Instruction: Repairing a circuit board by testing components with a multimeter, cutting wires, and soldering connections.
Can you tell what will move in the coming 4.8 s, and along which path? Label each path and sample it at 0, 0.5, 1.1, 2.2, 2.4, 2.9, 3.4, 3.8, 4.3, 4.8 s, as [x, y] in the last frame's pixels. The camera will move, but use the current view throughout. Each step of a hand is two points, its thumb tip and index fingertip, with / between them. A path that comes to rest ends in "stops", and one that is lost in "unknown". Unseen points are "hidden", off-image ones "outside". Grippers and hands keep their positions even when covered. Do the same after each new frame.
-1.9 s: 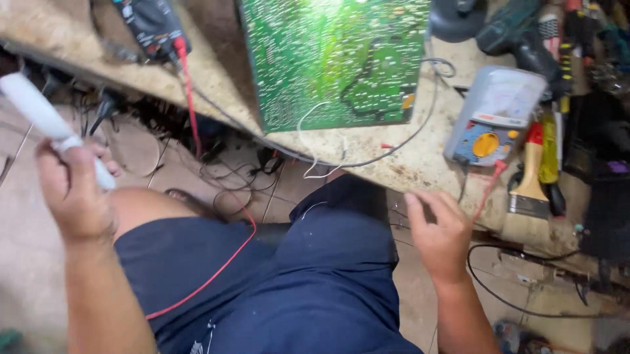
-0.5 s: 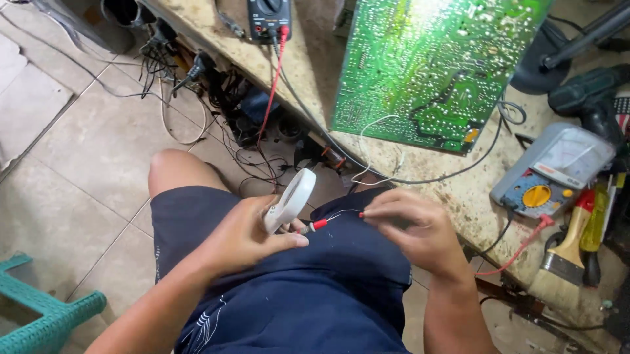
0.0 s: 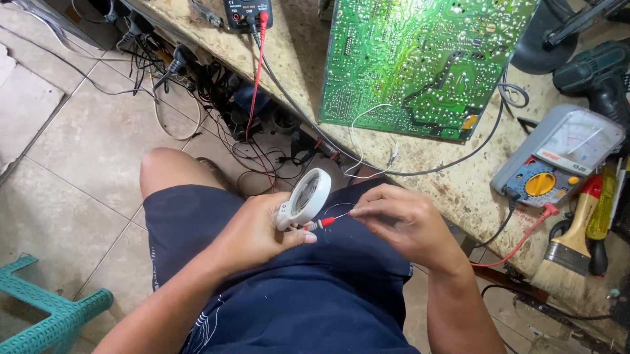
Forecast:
white magnifying glass: [301, 203] [299, 203] [307, 187] [322, 192] [323, 202] [321, 210] [330, 187] [340, 153] [392, 127] [391, 122]
red and grey multimeter probe: [318, 224] [314, 223] [326, 206] [339, 208] [346, 208] [364, 209] [383, 210] [456, 161] [430, 162] [424, 157]
small red probe cap: [351, 213] [354, 206] [358, 198] [360, 201] hidden hidden hidden hidden hidden hidden
left hand: [314, 242]/[300, 226] [309, 238]/[295, 223] [321, 223]/[303, 209] [329, 223]/[313, 207] [327, 225]/[311, 216] [313, 232]/[307, 225] [352, 229]/[333, 206] [331, 178]/[315, 161] [374, 142]/[373, 112] [375, 135]/[370, 108]
right hand: [358, 217]/[351, 218] [353, 215]/[348, 214] [363, 194]/[371, 184] [363, 209]/[371, 196] [357, 214]/[361, 199] [350, 220]/[350, 208] [358, 220]/[357, 201] [444, 141]/[431, 115] [410, 133]/[414, 132] [404, 127]/[410, 133]

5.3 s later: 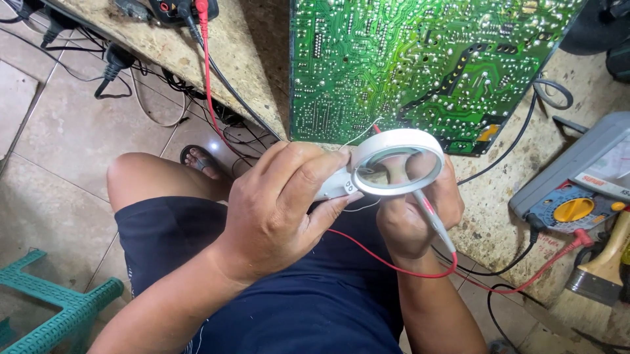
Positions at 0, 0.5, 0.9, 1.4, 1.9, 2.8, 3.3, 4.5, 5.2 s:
white magnifying glass: [374, 170] [374, 171] [364, 164] [363, 150] [363, 130] [335, 111] [312, 112] [305, 100] [300, 101]
red and grey multimeter probe: [424, 203] [426, 201] [425, 198] [422, 195] [427, 186] [405, 164] [393, 163] [383, 157] [384, 157]
left hand: [356, 189]/[346, 154] [356, 190]/[346, 155] [349, 183]/[333, 149] [347, 169]/[333, 135] [349, 152]/[329, 117] [326, 136]/[305, 102] [310, 139]/[284, 105] [299, 129]/[277, 95] [297, 130]/[278, 94]
right hand: [397, 159]/[404, 171] [396, 154]/[403, 159] [397, 156]/[403, 156] [400, 163]/[404, 158] [410, 168]/[415, 149] [385, 145]/[394, 132] [374, 143]/[386, 130] [366, 141]/[375, 126] [365, 140]/[373, 122]

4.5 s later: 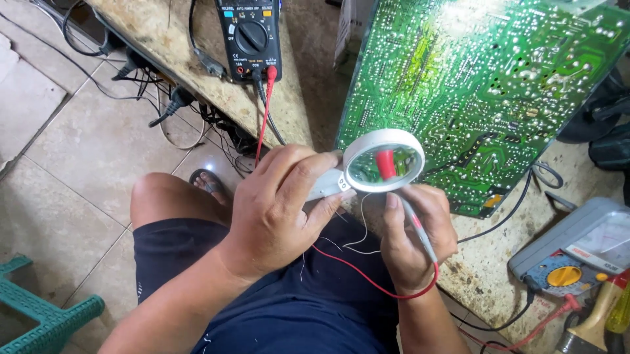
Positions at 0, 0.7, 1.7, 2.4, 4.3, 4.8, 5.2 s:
white magnifying glass: [364, 169] [361, 169] [68, 46] [98, 36] outside stops
red and grey multimeter probe: [411, 215] [413, 221] [507, 335] [510, 291] stops
soldering iron: hidden hidden hidden hidden hidden [493, 245] [427, 244]
thin piece of solder wire: hidden hidden [312, 253] hidden hidden hidden [353, 136]
left hand: [346, 185]/[335, 158] [343, 185]/[335, 156] [99, 68]/[70, 67] [96, 11]/outside [326, 149]/[335, 138] [337, 143]/[341, 136] [339, 142]/[342, 136]
right hand: [393, 198]/[401, 186] [393, 197]/[401, 183] [489, 257]/[503, 243] [588, 342]/[603, 341] outside [529, 281]/[527, 263] [438, 277]/[452, 269]

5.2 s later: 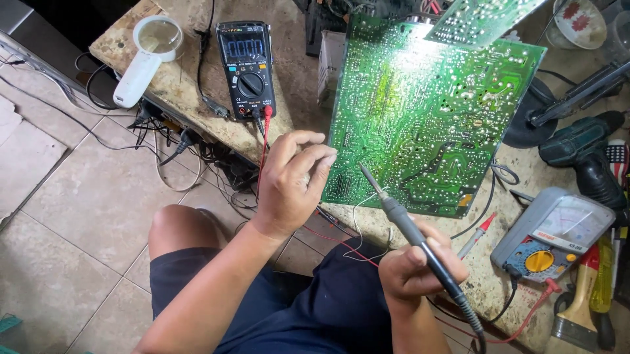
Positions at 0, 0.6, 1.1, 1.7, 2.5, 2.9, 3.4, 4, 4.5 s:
soldering iron: [411, 229] [401, 221] [399, 218] [396, 218] [398, 219] [396, 217] [402, 218] outside outside
left hand: [330, 154]/[331, 149] [329, 148]/[332, 149] [329, 147]/[333, 147] [330, 145]/[332, 148] [329, 145]/[332, 148] [330, 146]/[332, 148] [331, 147]/[332, 147] [301, 233]/[293, 231] [365, 232]/[349, 228]
right hand: [422, 254]/[434, 249] [406, 244]/[423, 237] [405, 241]/[421, 237] [403, 241]/[419, 236] [408, 243]/[420, 239] [405, 241]/[421, 236] [414, 248]/[428, 240] outside outside

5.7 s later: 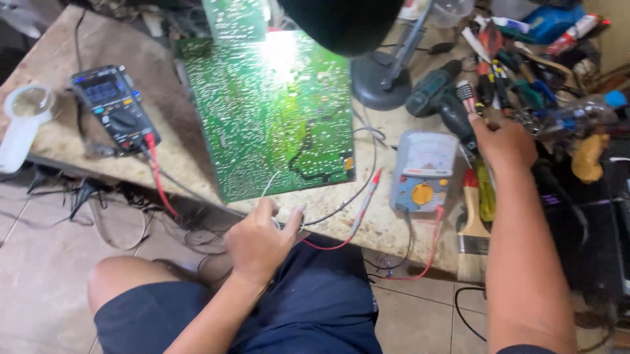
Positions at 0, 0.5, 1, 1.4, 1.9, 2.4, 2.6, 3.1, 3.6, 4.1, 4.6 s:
yellow-handled wire stripper: hidden [523, 118] [478, 140] [402, 177] [346, 180] [334, 183] [334, 182] [336, 178] [325, 184] [277, 212] [273, 208]
white jumper wire: [265, 194] [265, 193] [262, 196] [261, 198] [252, 197] [246, 170] [245, 173] [249, 164] [250, 164] [252, 179] [251, 180]
left hand: [300, 209]/[274, 213] [263, 206]/[258, 209] [270, 208]/[256, 212] [267, 217]/[253, 212] [237, 214]/[236, 204] [225, 172]/[223, 177] [222, 173]/[220, 174] [225, 151]/[224, 150] [226, 145]/[223, 151] [236, 185]/[236, 180] [241, 191]/[237, 189]
right hand: [475, 115]/[485, 130] [535, 104]/[530, 110] unknown

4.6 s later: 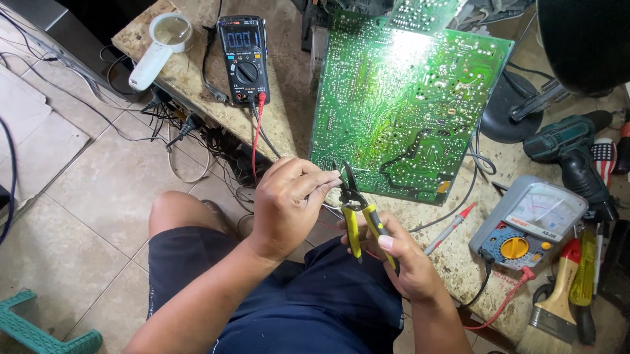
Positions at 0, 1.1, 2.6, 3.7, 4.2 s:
yellow-handled wire stripper: [355, 204] [352, 212] [393, 216] stops
white jumper wire: [348, 170] [351, 171] [390, 182] [382, 187] [382, 187]
white wire offcut: hidden [323, 208] [266, 105] stops
left hand: [336, 177]/[336, 175] [322, 170]/[316, 168] [386, 185]/[389, 180] [381, 187]/[379, 189] [393, 195]/[366, 197]
right hand: [383, 241]/[355, 221] [378, 246]/[350, 230] [407, 241]/[381, 226] [394, 242]/[380, 236] [400, 241]/[385, 259]

